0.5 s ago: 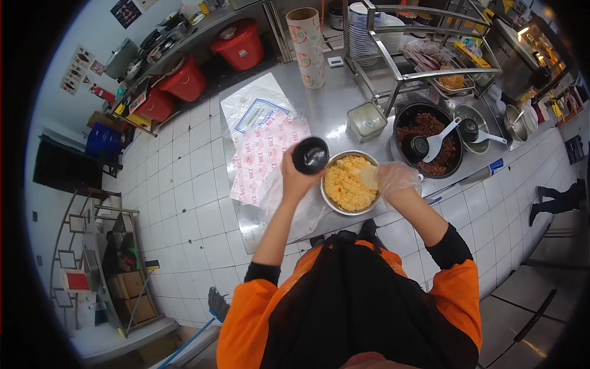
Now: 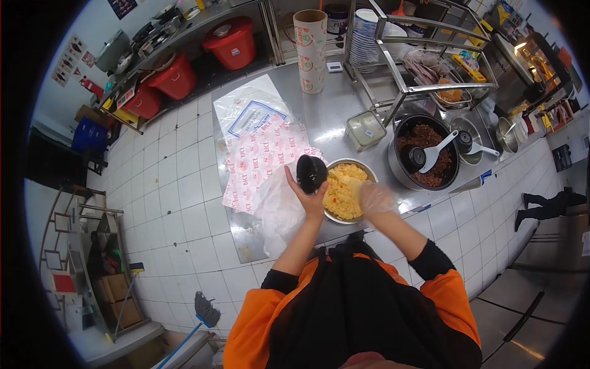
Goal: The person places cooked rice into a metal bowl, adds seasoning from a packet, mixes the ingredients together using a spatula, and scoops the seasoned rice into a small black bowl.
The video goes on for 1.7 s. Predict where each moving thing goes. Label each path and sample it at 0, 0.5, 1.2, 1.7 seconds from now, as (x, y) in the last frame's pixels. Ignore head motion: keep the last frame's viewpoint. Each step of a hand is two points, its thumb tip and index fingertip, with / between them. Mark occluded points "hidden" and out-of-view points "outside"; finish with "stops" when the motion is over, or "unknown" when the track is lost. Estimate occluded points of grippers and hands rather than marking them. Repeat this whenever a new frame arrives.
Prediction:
small black bowl: (312, 173) (324, 168) (309, 198) (342, 197)
cream rice spatula: (356, 187) (356, 191) (356, 196) (346, 201)
left hand: (326, 183)/(286, 168) (346, 177)/(296, 163) (318, 209)/(302, 183) (357, 210)/(328, 182)
right hand: (367, 196)/(370, 195) (355, 203)/(360, 203) (372, 197)/(371, 199) (366, 216)/(369, 212)

